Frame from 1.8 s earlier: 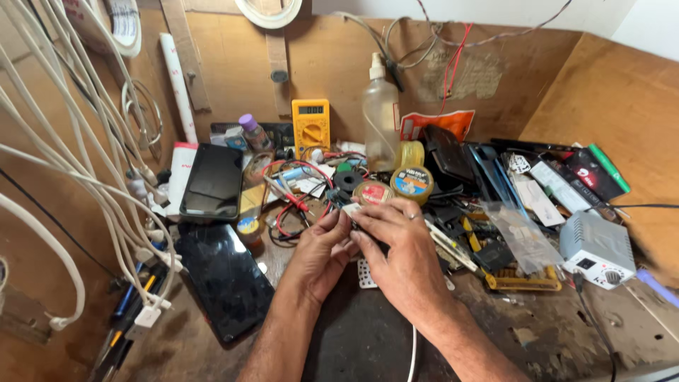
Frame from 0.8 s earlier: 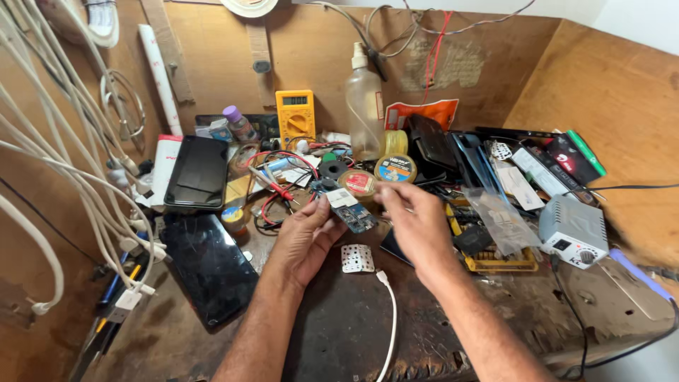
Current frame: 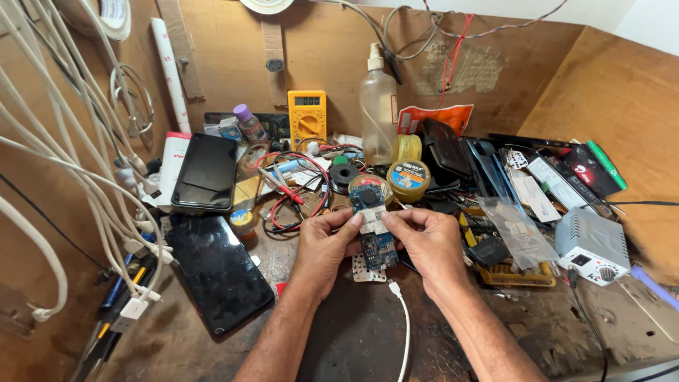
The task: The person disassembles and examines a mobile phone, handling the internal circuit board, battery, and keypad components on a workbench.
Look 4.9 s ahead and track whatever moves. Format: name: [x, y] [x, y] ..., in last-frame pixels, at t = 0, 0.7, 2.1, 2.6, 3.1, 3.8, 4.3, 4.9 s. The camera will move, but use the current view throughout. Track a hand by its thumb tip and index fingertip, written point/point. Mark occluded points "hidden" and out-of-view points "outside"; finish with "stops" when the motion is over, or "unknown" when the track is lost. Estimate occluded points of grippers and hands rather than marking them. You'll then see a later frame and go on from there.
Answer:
blue phone circuit board with screen: [373, 226] [376, 233] [381, 242] [375, 216] [362, 209] [366, 213] [357, 211] [363, 214]
left hand: [360, 217]/[368, 214] [364, 218]/[371, 221] [353, 209]/[377, 207] [348, 206]/[357, 188] [361, 215]/[356, 185] [364, 218]/[356, 186] [357, 213]/[353, 189] [329, 198]/[344, 193]
right hand: [385, 216]/[383, 219] [387, 214]/[386, 218] [393, 221]/[389, 222] [389, 216]/[392, 204] [371, 229]/[373, 210] [368, 232]/[367, 203] [368, 230]/[364, 213] [393, 211]/[395, 201]

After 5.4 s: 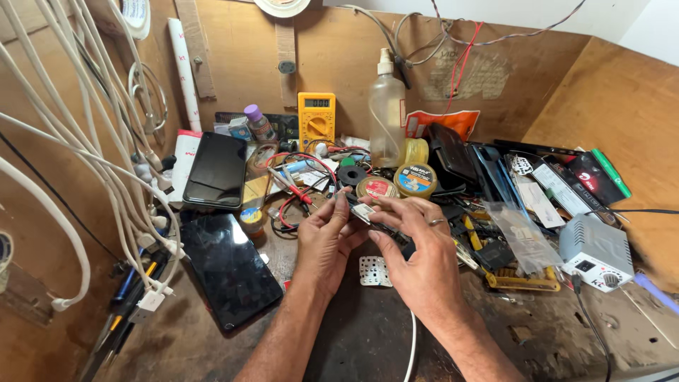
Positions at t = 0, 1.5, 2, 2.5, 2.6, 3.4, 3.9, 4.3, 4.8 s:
blue phone circuit board with screen: [366, 214] [358, 211] [332, 198] [356, 202] [321, 176] [288, 171] [289, 176] [344, 211] [361, 227]
small metal shield cover: [264, 258] [264, 258] [264, 258] [264, 258] hidden hidden hidden [381, 218] [365, 241]
left hand: [338, 198]/[353, 190] [321, 190]/[344, 187] [294, 184]/[316, 175] [316, 182]/[338, 172] [279, 158]/[308, 150] [239, 145]/[271, 131] [243, 154]/[275, 140] [312, 184]/[341, 180] [343, 197]/[368, 197]
right hand: [374, 235]/[380, 200] [475, 234]/[468, 227] [422, 274]/[442, 255] [428, 244]/[436, 240] [413, 245]/[419, 241] [265, 258]/[266, 246] [283, 256]/[286, 249] [390, 216]/[386, 207] [369, 244]/[367, 236]

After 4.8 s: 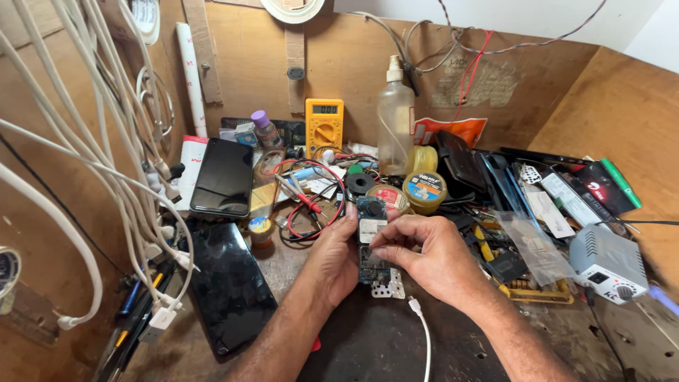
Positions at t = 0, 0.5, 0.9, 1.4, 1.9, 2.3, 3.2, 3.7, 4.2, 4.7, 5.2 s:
blue phone circuit board with screen: [371, 238] [373, 240] [374, 241] [374, 244] [373, 243] [375, 232] [364, 223] [369, 223] [369, 221] [365, 214] [369, 217]
left hand: [352, 207]/[379, 207] [354, 204]/[382, 209] [356, 206]/[378, 211] [358, 208]/[381, 214] [355, 206]/[377, 212] [344, 198]/[364, 205] [345, 203]/[353, 200] [354, 206]/[351, 196] [358, 207]/[351, 192] [359, 209]/[347, 184] [375, 215]/[354, 192]
right hand: [381, 256]/[378, 248] [376, 258]/[374, 247] [375, 257]/[377, 246] [373, 257]/[376, 244] [370, 254]/[381, 243] [405, 236]/[409, 226] [392, 251]/[392, 240] [390, 248]/[390, 233] [387, 245]/[385, 228] [392, 253]/[404, 227] [397, 250]/[395, 233]

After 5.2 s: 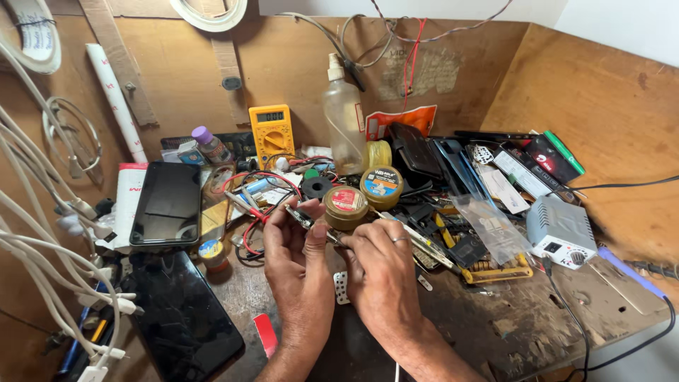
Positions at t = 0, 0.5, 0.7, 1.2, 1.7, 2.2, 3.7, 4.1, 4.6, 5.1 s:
blue phone circuit board with screen: [316, 227] [317, 227] [317, 228] [335, 222] [319, 221] [301, 223] [313, 229] [321, 224] stops
white keypad membrane: [342, 288] [342, 288] [342, 288] [342, 288] [342, 288] [349, 292] [359, 241] [364, 231] [356, 234] [358, 233]
left hand: [320, 224]/[298, 202] [316, 224]/[296, 201] [318, 224]/[299, 202] [312, 218]/[304, 200] [317, 226]/[316, 212] [291, 223]/[297, 211] [332, 238]/[315, 219] [327, 246]/[311, 212] [322, 246]/[315, 215] [308, 234]/[317, 215]
right hand: [350, 255]/[345, 239] [342, 252]/[340, 235] [342, 249]/[340, 234] [356, 242]/[358, 230] [365, 234]/[364, 226] [352, 303]/[359, 269] [364, 235]/[360, 238] [376, 227]/[372, 227] [370, 232]/[365, 229] [372, 238]/[367, 232]

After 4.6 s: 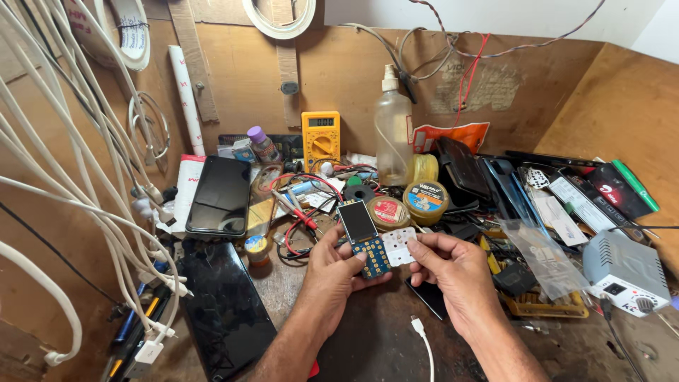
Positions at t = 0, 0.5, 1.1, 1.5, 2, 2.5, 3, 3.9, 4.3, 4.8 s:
white keypad membrane: [400, 246] [402, 246] [390, 251] [379, 256] [380, 257] [378, 259] stops
left hand: [364, 254]/[359, 223] [352, 241]/[361, 223] [367, 261]/[364, 219] [363, 264]/[371, 220] [372, 261]/[373, 224] [376, 259]/[376, 225] stops
right hand: [413, 246]/[408, 242] [415, 252]/[410, 245] [403, 248]/[399, 245] [387, 251]/[388, 251] [388, 253]/[389, 254] stops

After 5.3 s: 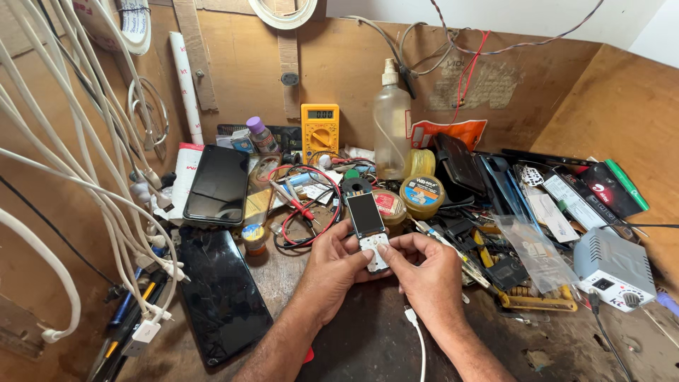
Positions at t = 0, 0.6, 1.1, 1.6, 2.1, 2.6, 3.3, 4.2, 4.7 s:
blue phone circuit board with screen: [368, 225] [369, 225] [369, 225] [370, 224] [371, 222] [378, 225] [384, 221] [386, 217] [381, 213]
white keypad membrane: [376, 253] [376, 253] [376, 254] [378, 250] [381, 250] [385, 253] [387, 249] [391, 244] [386, 238]
left hand: [373, 251]/[376, 219] [374, 251]/[378, 219] [374, 252]/[379, 218] [374, 250]/[377, 217] [375, 250]/[379, 214] [379, 255]/[383, 219] [374, 238]/[378, 239] [382, 252]/[381, 229] [378, 250]/[377, 226]
right hand: [382, 246]/[384, 249] [384, 248]/[385, 250] [383, 248]/[384, 252] [382, 245]/[392, 243] [409, 233]/[396, 238] [397, 241]/[393, 244] [402, 238]/[396, 242] [410, 233]/[402, 238] [403, 242]/[397, 237]

